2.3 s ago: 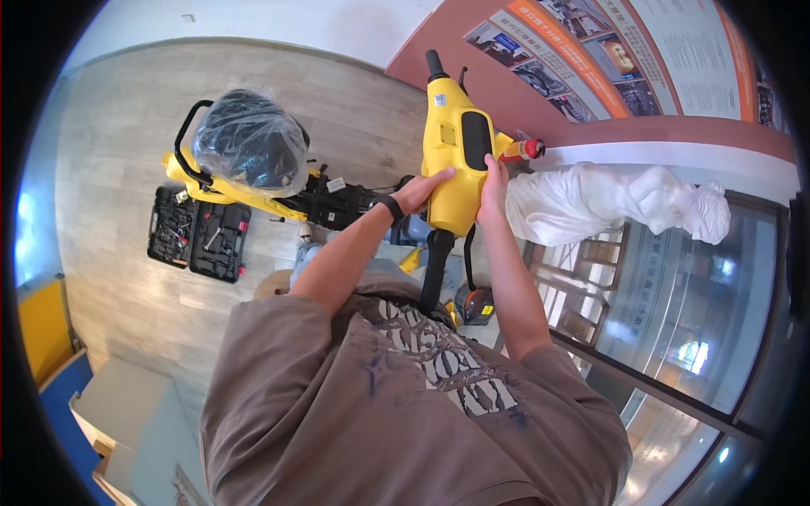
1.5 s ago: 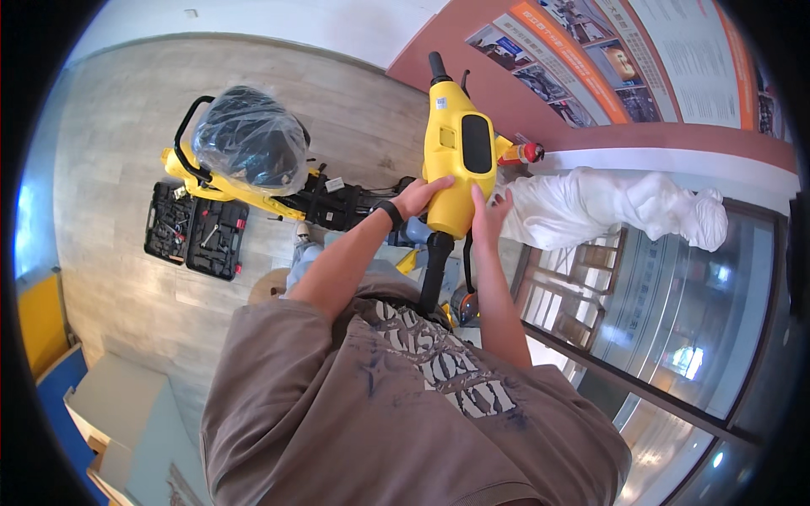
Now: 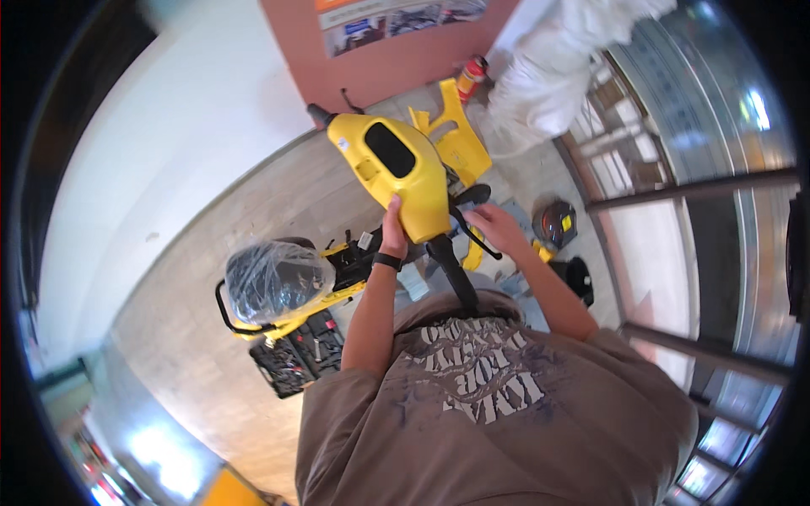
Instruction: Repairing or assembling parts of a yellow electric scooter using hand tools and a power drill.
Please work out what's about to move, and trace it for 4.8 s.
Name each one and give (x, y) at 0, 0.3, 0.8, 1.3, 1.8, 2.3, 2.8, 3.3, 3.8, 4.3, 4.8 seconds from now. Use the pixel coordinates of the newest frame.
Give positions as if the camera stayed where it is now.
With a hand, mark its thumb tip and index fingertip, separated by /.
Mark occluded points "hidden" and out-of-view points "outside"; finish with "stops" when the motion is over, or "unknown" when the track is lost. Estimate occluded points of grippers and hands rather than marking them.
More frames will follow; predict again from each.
yellow scooter handlebar cover: (395, 171) (392, 172) (382, 180) (377, 182) (378, 189) (402, 176) (412, 165) (408, 161) (411, 160) stops
left hand: (393, 196)/(412, 191) (387, 200)/(407, 195) (385, 229)/(392, 226) (379, 237)/(384, 233) (388, 237)/(394, 232) (422, 215)/(430, 220) (437, 207)/(442, 208) (436, 203)/(444, 206) (434, 202)/(442, 210) (441, 198)/(446, 210) (443, 201)/(449, 210)
right hand: (469, 217)/(473, 217) (430, 221)/(428, 231) (422, 231)/(432, 245) (401, 190)/(407, 188) (390, 117)/(402, 117) (339, 167)/(342, 154) (352, 159)/(356, 138) (341, 135)/(329, 118) (344, 136)/(348, 107) (350, 126)/(354, 103) (364, 106)/(390, 104)

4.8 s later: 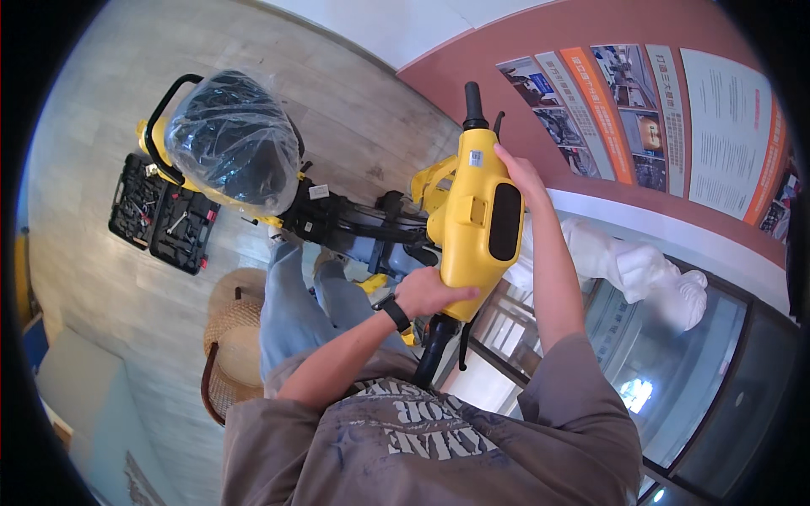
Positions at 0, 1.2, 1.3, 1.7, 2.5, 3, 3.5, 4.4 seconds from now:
yellow scooter handlebar cover: (481, 223) (433, 216) (428, 215) (448, 211) (480, 215) (474, 212) (469, 217) (463, 213)
left hand: (476, 293)/(453, 290) (453, 134)/(419, 152) (464, 126)/(442, 146) (460, 118)/(443, 132) (478, 121)/(458, 137) (467, 117)/(448, 135) (474, 124)/(456, 143) (458, 111)/(446, 126)
right hand: (498, 146)/(498, 162) (487, 152)/(466, 164) (482, 155)/(463, 171) (496, 213)/(471, 190) (503, 256)/(482, 226) (503, 253)/(484, 226) (500, 228)/(481, 191) (497, 261)/(483, 237)

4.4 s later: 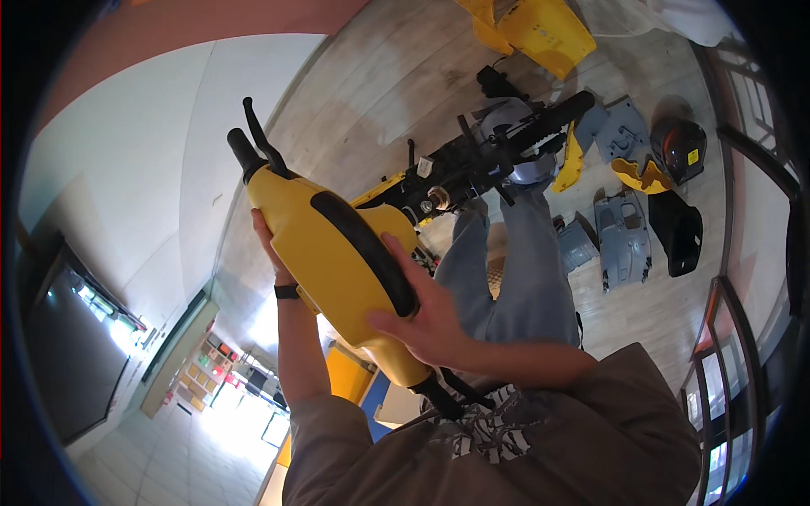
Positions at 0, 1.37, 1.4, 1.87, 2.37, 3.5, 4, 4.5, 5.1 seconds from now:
yellow scooter handlebar cover: (335, 268) (344, 233) (345, 233) (351, 238) (374, 208) (388, 224) (399, 223) (352, 242) (347, 231)
left hand: (251, 209)/(283, 182) (268, 220)/(310, 192) (278, 231)/(318, 204) (388, 301)/(414, 267) (414, 295)/(455, 294) (289, 207)/(344, 161) (289, 202)/(331, 179) (293, 197)/(342, 170) (286, 202)/(331, 171)
right hand: (370, 316)/(394, 236) (386, 316)/(390, 278) (387, 314)/(389, 277) (404, 291)/(405, 260) (442, 268)/(455, 234) (462, 348)/(501, 294) (477, 375)/(540, 299) (267, 269)/(236, 234) (420, 330)/(416, 303)

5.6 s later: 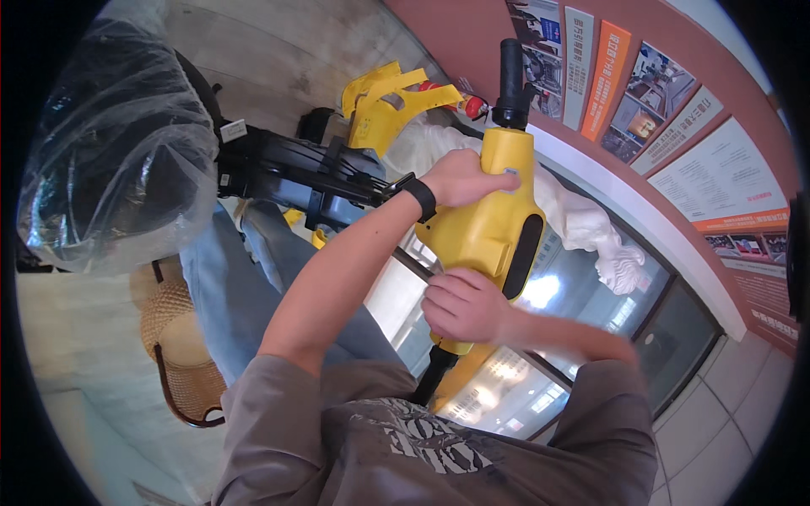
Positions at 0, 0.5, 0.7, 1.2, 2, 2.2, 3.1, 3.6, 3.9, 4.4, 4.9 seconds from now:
yellow scooter handlebar cover: (489, 234) (465, 229) (457, 225) (455, 216) (467, 229) (473, 235) (479, 245) (471, 231) (462, 222) (471, 240) (474, 240)
left hand: (516, 182)/(492, 185) (487, 158)/(468, 165) (474, 144)/(459, 153) (411, 270)/(388, 269) (437, 307)/(416, 273) (433, 297)/(407, 264) (440, 294)/(421, 264) (438, 297)/(398, 274) (453, 314)/(406, 281) (464, 325)/(417, 281) (462, 321)/(411, 279)
right hand: (432, 315)/(435, 302) (453, 318)/(441, 288) (438, 313)/(430, 282) (440, 305)/(423, 271) (428, 265)/(390, 247) (360, 248)/(348, 251) (324, 297)/(316, 294) (275, 308)/(267, 306) (361, 262)/(358, 262) (389, 281)/(387, 279) (378, 269)/(387, 276)

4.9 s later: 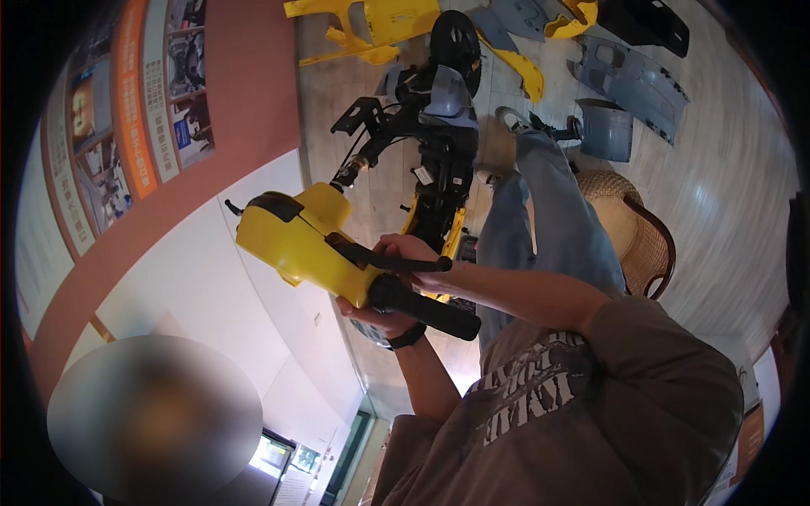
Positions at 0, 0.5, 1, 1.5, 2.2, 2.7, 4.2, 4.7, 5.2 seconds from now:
yellow scooter handlebar cover: (300, 245) (299, 244) (297, 246) (298, 250) (310, 223) (311, 202) (290, 205) (292, 208) (308, 231)
left hand: (332, 306)/(363, 251) (325, 308)/(364, 257) (328, 306)/(354, 256) (343, 306)/(367, 262) (341, 269)/(373, 254) (268, 218)/(280, 193) (257, 242)/(255, 213) (259, 245)/(259, 216) (279, 258)/(294, 221)
right hand: (380, 248)/(374, 255) (381, 249)/(373, 261) (379, 247)/(375, 251) (315, 247)/(342, 248) (355, 244)/(362, 215) (376, 232)/(382, 189) (376, 239)/(375, 181) (365, 252)/(372, 198) (355, 290)/(358, 245)

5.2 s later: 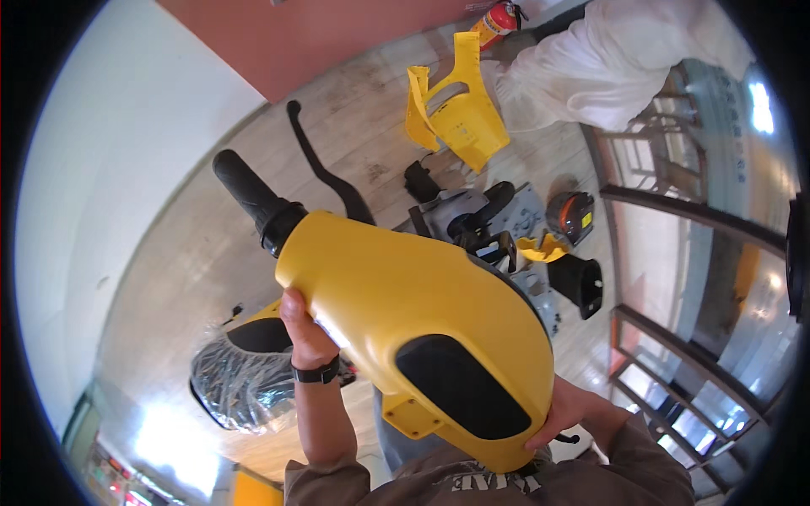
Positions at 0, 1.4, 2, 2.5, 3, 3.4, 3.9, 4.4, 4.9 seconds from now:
yellow scooter handlebar cover: (430, 335) (446, 368) (423, 361) (434, 369) (431, 368) (435, 373) (463, 370) (459, 371) (485, 380)
small screw: hidden hidden hidden hidden hidden hidden (512, 357) (509, 381) (512, 367)
left hand: (291, 306)/(332, 257) (409, 337)/(398, 301) (412, 416)/(410, 369) (429, 472)/(428, 420) (427, 469)/(430, 406) (454, 472)/(459, 407) (442, 467)/(462, 402) (442, 461)/(443, 395) (467, 469)/(473, 403)
right hand: (525, 446)/(497, 396) (526, 433)/(481, 411) (505, 426)/(472, 393) (514, 423)/(468, 392) (507, 402)/(459, 395) (474, 326)/(464, 323) (516, 361)/(511, 358) (512, 384)/(507, 378) (513, 368)/(508, 355)

